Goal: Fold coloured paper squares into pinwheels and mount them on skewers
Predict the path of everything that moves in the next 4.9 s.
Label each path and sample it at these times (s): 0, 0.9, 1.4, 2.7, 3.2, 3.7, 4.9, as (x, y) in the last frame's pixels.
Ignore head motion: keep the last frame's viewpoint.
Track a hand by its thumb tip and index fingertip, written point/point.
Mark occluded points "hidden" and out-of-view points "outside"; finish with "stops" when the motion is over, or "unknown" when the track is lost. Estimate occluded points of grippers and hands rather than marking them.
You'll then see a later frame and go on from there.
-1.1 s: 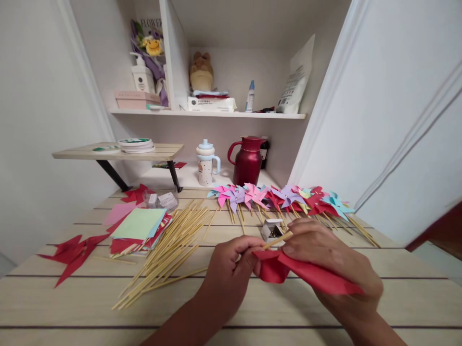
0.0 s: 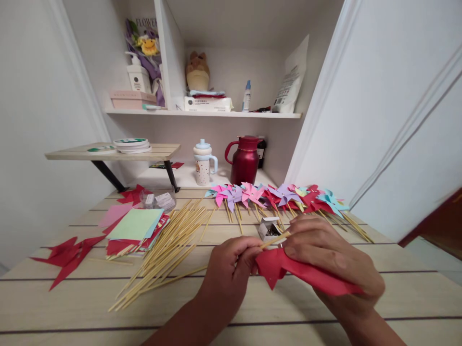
red paper pinwheel: (295, 268) (291, 267) (293, 268) (291, 266) (291, 266) (295, 280) (302, 279)
bamboo skewer: (264, 246) (267, 249) (264, 244) (266, 248) (266, 248) (273, 257) (275, 263)
left hand: (259, 245)/(267, 257) (260, 253)/(270, 258) (260, 247)/(268, 260) (260, 252)/(269, 255) (255, 256)/(267, 252) (258, 268)/(269, 256) (259, 269)/(271, 259)
right hand: (309, 267)/(287, 256) (300, 267)/(285, 255) (302, 271)/(285, 255) (299, 272)/(286, 252) (301, 270)/(286, 255) (313, 281)/(288, 269) (311, 277)/(291, 260)

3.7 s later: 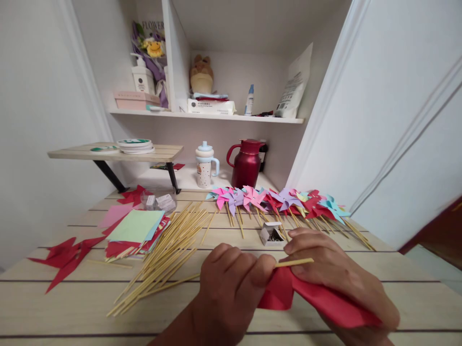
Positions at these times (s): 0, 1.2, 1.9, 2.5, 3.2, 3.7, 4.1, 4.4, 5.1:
red paper pinwheel: (302, 290) (308, 289) (312, 291) (303, 284) (295, 277) (296, 275) (297, 275) (299, 283) (299, 277)
bamboo skewer: (279, 265) (281, 271) (281, 270) (275, 263) (269, 253) (268, 253) (270, 253) (274, 259) (270, 256)
left hand: (263, 276)/(274, 264) (265, 277)/(276, 266) (260, 277)/(272, 262) (257, 274)/(271, 258) (257, 262)/(269, 257) (255, 263)/(269, 256) (256, 261)/(270, 254) (259, 264)/(272, 258) (256, 261)/(267, 256)
right hand: (321, 292)/(294, 278) (318, 288)/(298, 268) (331, 277)/(303, 265) unknown

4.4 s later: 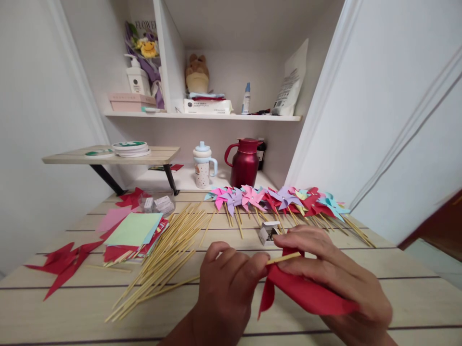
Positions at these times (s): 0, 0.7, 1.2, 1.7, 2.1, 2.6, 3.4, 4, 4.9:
red paper pinwheel: (296, 286) (296, 280) (296, 281) (297, 282) (297, 281) (297, 278) (303, 280) (296, 268) (241, 226)
bamboo skewer: (271, 261) (267, 258) (268, 259) (268, 259) (267, 258) (267, 257) (273, 265) (269, 258) (238, 251)
left hand: (255, 267)/(269, 260) (253, 264)/(264, 258) (255, 266)/(268, 260) (254, 265)/(265, 260) (253, 264)/(265, 260) (253, 267)/(264, 253) (257, 281)/(269, 256) (252, 269)/(265, 251) (241, 237)/(245, 249)
right hand: (306, 273)/(285, 271) (298, 276)/(287, 267) (299, 273)/(286, 266) (298, 275)/(286, 267) (299, 273)/(284, 264) (296, 270)/(282, 262) (309, 281)/(302, 265) (291, 260)/(307, 232) (283, 233)/(285, 207)

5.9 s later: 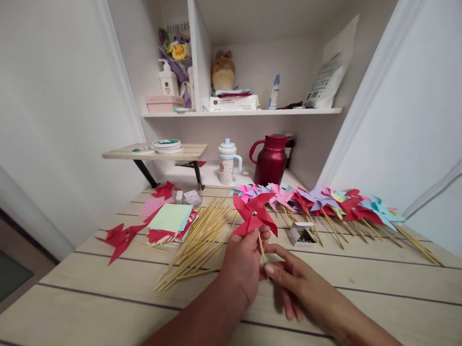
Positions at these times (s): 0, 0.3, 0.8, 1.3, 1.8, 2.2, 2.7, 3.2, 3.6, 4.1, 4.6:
red paper pinwheel: (254, 213) (254, 216) (261, 207) (264, 205) (264, 206) (263, 205) (259, 204) (256, 203) (247, 202) stops
bamboo skewer: (261, 248) (263, 252) (268, 240) (271, 238) (270, 237) (269, 234) (265, 234) (264, 237) (260, 230) stops
left hand: (264, 228)/(264, 229) (266, 229)/(266, 234) (280, 238)/(278, 247) (281, 238)/(281, 249) (281, 238)/(282, 250) (278, 237)/(279, 245) (275, 236)/(277, 243) (273, 233)/(272, 239) (273, 233)/(272, 237) (271, 235)/(270, 241) (275, 238)/(284, 245)
right hand: (263, 263)/(258, 256) (259, 262)/(262, 273) (265, 255)/(266, 270) (268, 254)/(269, 269) (267, 254)/(266, 266) (265, 254)/(257, 248) (267, 253)/(268, 249) (269, 251)/(268, 259) (270, 258)/(275, 258) (273, 260)/(278, 265) (273, 255)/(278, 262)

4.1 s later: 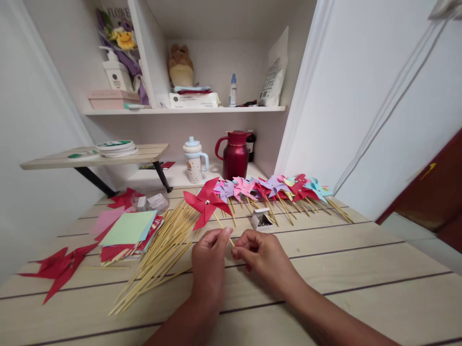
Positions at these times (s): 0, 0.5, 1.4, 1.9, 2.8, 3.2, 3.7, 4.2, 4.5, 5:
red paper pinwheel: (206, 202) (207, 201) (243, 167) (298, 157) (267, 183) (263, 185) (260, 188) stops
bamboo skewer: (222, 228) (218, 228) (256, 201) (301, 186) (280, 204) (273, 204) (266, 207) stops
left hand: (231, 228)/(232, 233) (234, 230)/(244, 234) (237, 231)/(240, 227) (245, 237)/(250, 244) (249, 250)/(254, 261) (250, 252)/(257, 262) stops
right hand: (234, 251)/(238, 254) (233, 246)/(238, 252) (255, 214)/(259, 219) (294, 196)/(297, 202) (283, 213)/(287, 210) (281, 214)/(284, 212) (280, 217)/(283, 214) (279, 218)/(282, 215) (280, 216)/(283, 215) (285, 212)/(289, 210)

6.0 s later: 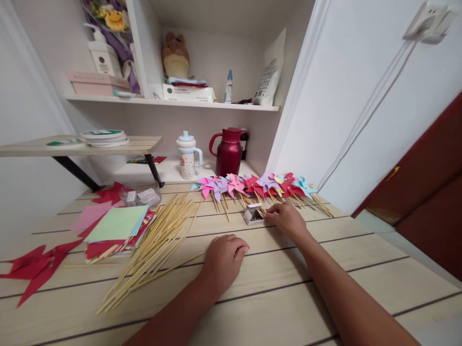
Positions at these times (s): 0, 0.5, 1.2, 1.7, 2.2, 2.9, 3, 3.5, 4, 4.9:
small box of pins: (253, 214) (253, 214) (254, 215) (253, 214) (250, 220) (246, 217) (247, 221) stops
left hand: (245, 247)/(250, 254) (246, 248)/(250, 254) (245, 248)/(249, 254) (245, 249)/(250, 255) (247, 250)/(251, 255) (248, 252)/(251, 257) (248, 251)/(250, 257) (259, 270)/(259, 272) (246, 306)/(248, 305) (133, 249)/(136, 224)
right hand: (265, 213)/(270, 215) (267, 212)/(269, 209) (262, 212)/(264, 221) (258, 223)/(256, 221) (247, 226)/(250, 232) (245, 232)/(239, 234) (246, 225)/(242, 230) (247, 218)/(244, 218) (226, 257)/(222, 261) (225, 256)/(221, 260)

